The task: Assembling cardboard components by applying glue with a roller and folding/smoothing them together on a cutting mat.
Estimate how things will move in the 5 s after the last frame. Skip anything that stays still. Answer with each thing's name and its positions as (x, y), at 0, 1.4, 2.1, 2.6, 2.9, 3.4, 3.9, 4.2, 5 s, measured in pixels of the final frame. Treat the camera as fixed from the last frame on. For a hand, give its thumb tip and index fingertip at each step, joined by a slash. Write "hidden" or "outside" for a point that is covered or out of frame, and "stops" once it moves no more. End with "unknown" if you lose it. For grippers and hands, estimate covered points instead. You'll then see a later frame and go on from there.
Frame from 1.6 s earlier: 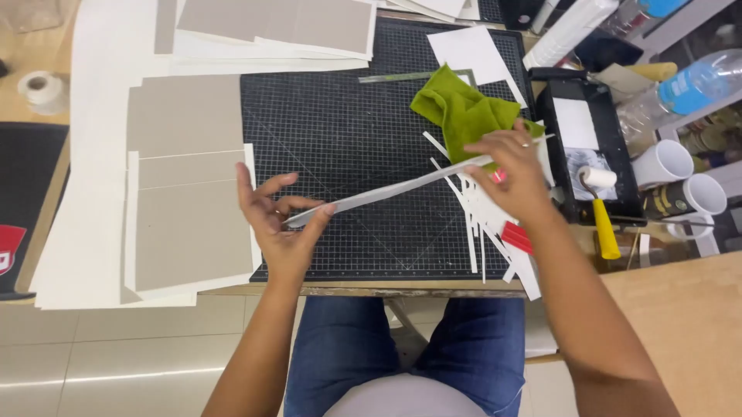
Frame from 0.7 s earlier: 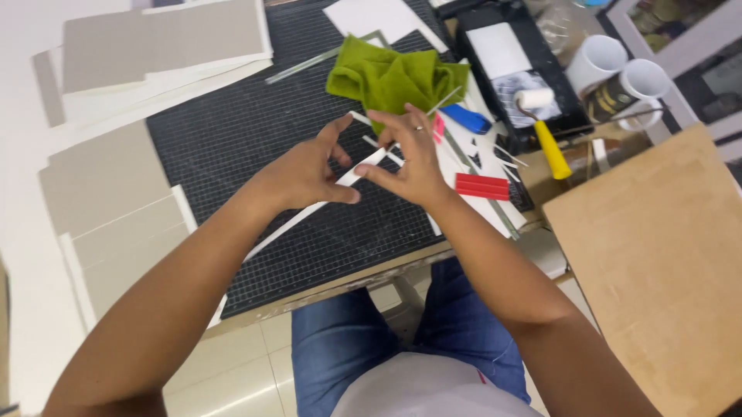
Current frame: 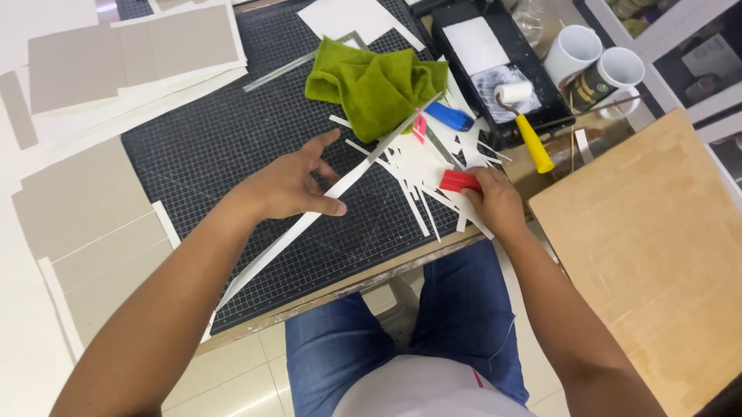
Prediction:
grey cardboard panel with white paper edges: (330, 197) (293, 208) (296, 202) (283, 207) (275, 208) (291, 195) (310, 205) (318, 210) (338, 206)
red plastic scraper: (461, 181) (312, 204) (181, 288) (334, 217) (440, 192) (448, 206) stops
left hand: (341, 211)/(334, 137) (276, 243)/(264, 167) (235, 270)/(228, 246) (224, 279)/(221, 259) (198, 272)/(189, 254) (194, 251)/(114, 261) (195, 229)/(127, 220) (199, 242)/(136, 233) (361, 198)/(354, 190)
right hand: (464, 192)/(467, 173) (330, 206)/(330, 172) (221, 288)/(194, 251) (354, 213)/(362, 179) (450, 199)/(455, 173) (336, 149)/(322, 101) (376, 183)/(357, 172) (370, 189)/(357, 181) (370, 192)/(360, 181)

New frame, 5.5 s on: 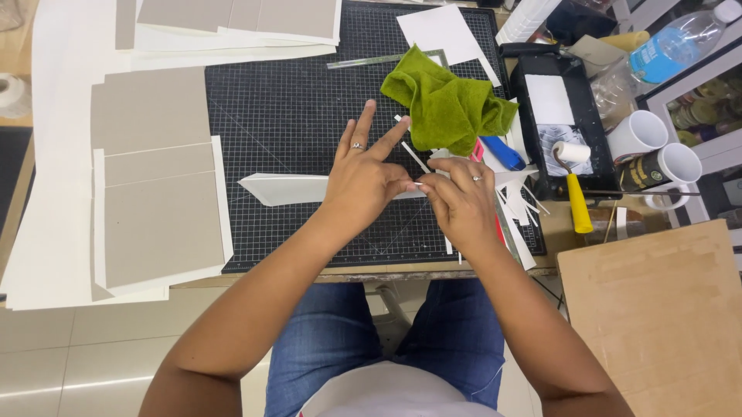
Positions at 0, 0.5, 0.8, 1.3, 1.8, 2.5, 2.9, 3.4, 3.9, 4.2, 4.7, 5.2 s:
grey cardboard panel with white paper edges: (394, 188) (386, 191) (373, 192) (360, 189) (362, 188) (368, 185) (362, 180) (370, 174) (362, 179) (325, 153) (304, 173) (324, 163)
red plastic scraper: (500, 232) (500, 232) (500, 232) (500, 232) (500, 232) (500, 232) (500, 232) (500, 232) (500, 232) (500, 232) (486, 220) (454, 181)
left hand: (417, 186)/(409, 182) (382, 186)/(376, 183) (381, 186)/(374, 176) (353, 181)/(347, 175) (315, 177)/(310, 167) (277, 180)/(270, 175) (267, 176)/(267, 170) (260, 177)/(263, 170) (273, 201)/(271, 165) (224, 210)/(217, 188) (324, 271)/(339, 230) (355, 185)/(357, 160)
right hand: (420, 185)/(421, 183) (410, 185)/(406, 163) (381, 184)/(380, 181) (359, 177)/(356, 174) (333, 177)/(331, 175) (285, 176)/(281, 174) (376, 168)/(371, 151) (420, 164)/(419, 157) (475, 166)/(476, 158) (430, 111)/(432, 104) (486, 213)/(497, 203) (456, 188)/(465, 176)

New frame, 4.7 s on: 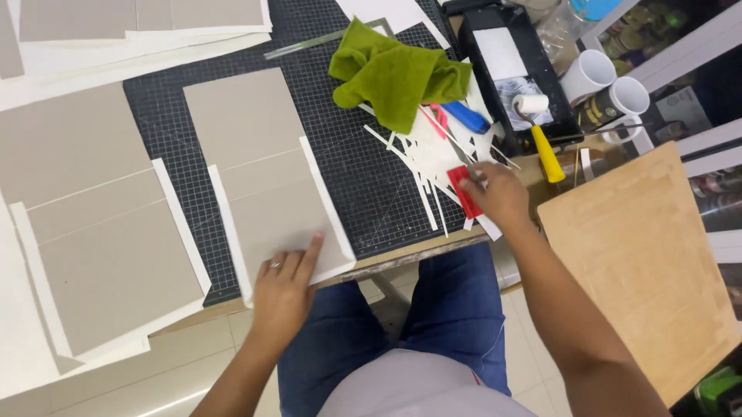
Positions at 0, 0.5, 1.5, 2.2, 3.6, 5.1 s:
grey cardboard panel with white paper edges: (267, 183) (285, 166) (275, 166) stops
red plastic scraper: (465, 191) (426, 159) (296, 118) (314, 169) (348, 170) (297, 112)
left hand: (313, 279)/(319, 236) (324, 182)/(320, 156) (305, 169)/(290, 153) (305, 168)/(288, 151) (303, 166)/(289, 153) (300, 164)/(284, 148)
right hand: (462, 183)/(470, 170) (428, 164)/(434, 150) (316, 134)/(317, 130) (337, 185)/(329, 181) (364, 168)/(358, 163) (320, 112)/(310, 109)

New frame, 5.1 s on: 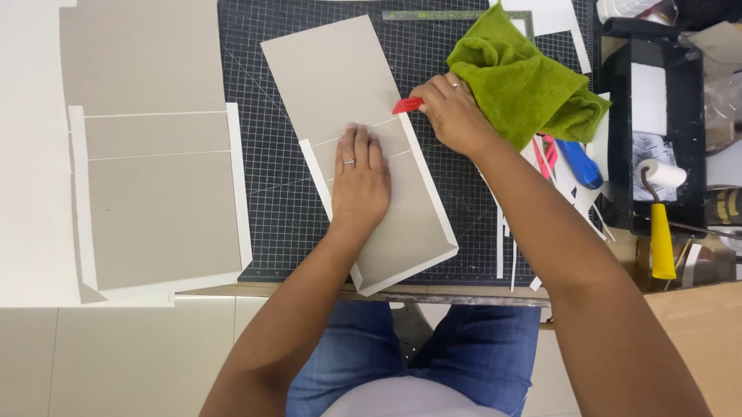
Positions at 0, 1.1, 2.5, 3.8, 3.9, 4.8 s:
red plastic scraper: (408, 105) (393, 87) (441, 239) (488, 116) (482, 123) (519, 134)
left hand: (384, 161)/(372, 135) (385, 162)/(374, 140) (384, 163)/(374, 141) (384, 161)/(375, 139) (384, 164)/(373, 143) (456, 129)/(473, 109)
right hand: (424, 105)/(413, 98) (405, 88)/(397, 78) (454, 238)/(442, 231) (515, 142)/(502, 117) (502, 142)/(493, 126) (509, 142)/(523, 125)

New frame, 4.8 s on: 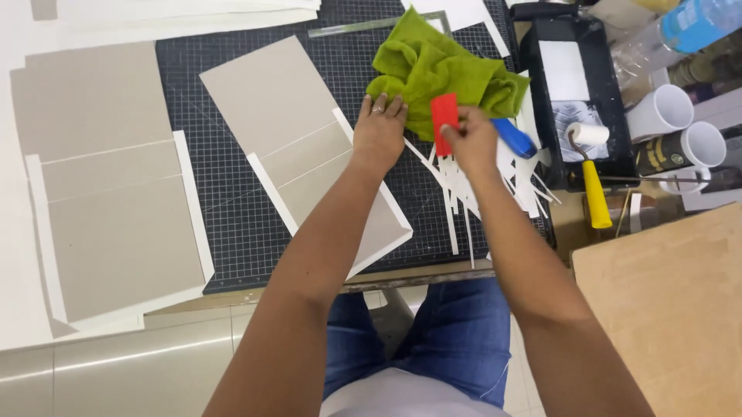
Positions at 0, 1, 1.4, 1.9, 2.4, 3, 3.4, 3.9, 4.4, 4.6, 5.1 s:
grey cardboard panel with white paper edges: (304, 154) (301, 155) (302, 154) (304, 157) (307, 163) (306, 159) (303, 165) (319, 203) (308, 180) stops
red plastic scraper: (445, 122) (382, 202) (398, 234) (404, 227) (330, 107) (385, 213) (471, 206) (502, 247) (376, 256) (367, 232) (388, 199)
left hand: (392, 127)/(405, 107) (338, 180)/(325, 154) (338, 179)/(325, 154) (337, 180)/(326, 155) (339, 181)/(325, 157) (335, 179)/(324, 159) (360, 258)/(351, 202) (352, 296)/(357, 267) (329, 212)/(320, 215) (320, 206)/(314, 215) (319, 202)/(315, 216)
right hand: (437, 131)/(447, 113) (394, 203)/(383, 195) (414, 231)/(401, 224) (419, 226)/(408, 219) (347, 108)/(338, 98) (400, 211)/(389, 207) (473, 215)/(477, 196) (502, 255)/(512, 234) (366, 260)/(379, 210) (364, 233)/(366, 171) (384, 208)/(396, 157)

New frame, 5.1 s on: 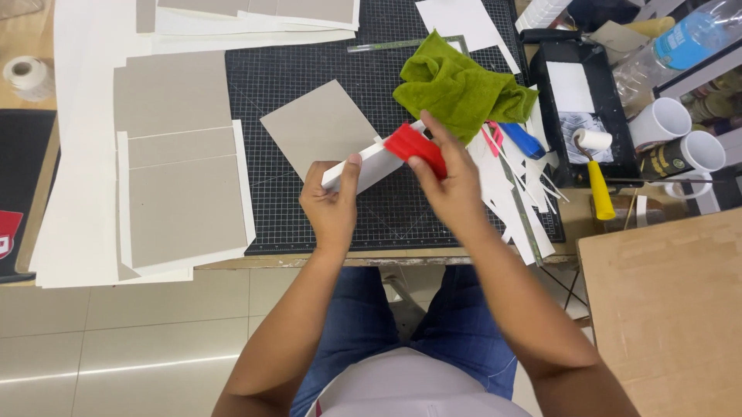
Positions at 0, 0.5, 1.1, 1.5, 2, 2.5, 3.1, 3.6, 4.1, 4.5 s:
grey cardboard panel with white paper edges: (343, 151) (342, 152) (349, 139) (346, 149) (352, 153) (386, 219) (379, 227) (381, 234) stops
red plastic scraper: (415, 149) (450, 108) (239, 214) (339, 160) (457, 187) (499, 210) stops
left hand: (358, 158)/(353, 173) (355, 164)/(353, 182) (359, 184)/(360, 176) (371, 179)/(372, 176) (376, 191)/(374, 173) (443, 223)/(428, 169) (382, 152)/(380, 138) (435, 160)/(432, 166) (434, 164)/(432, 171) (438, 162)/(437, 166)
right hand: (411, 162)/(423, 118) (458, 117)/(466, 82) (342, 189)/(338, 148) (397, 155)/(392, 121) (471, 189)/(476, 160) (442, 209)/(450, 188) (447, 158)/(444, 146) (451, 173)/(458, 169) (452, 179)/(459, 177) (447, 179)/(453, 170)

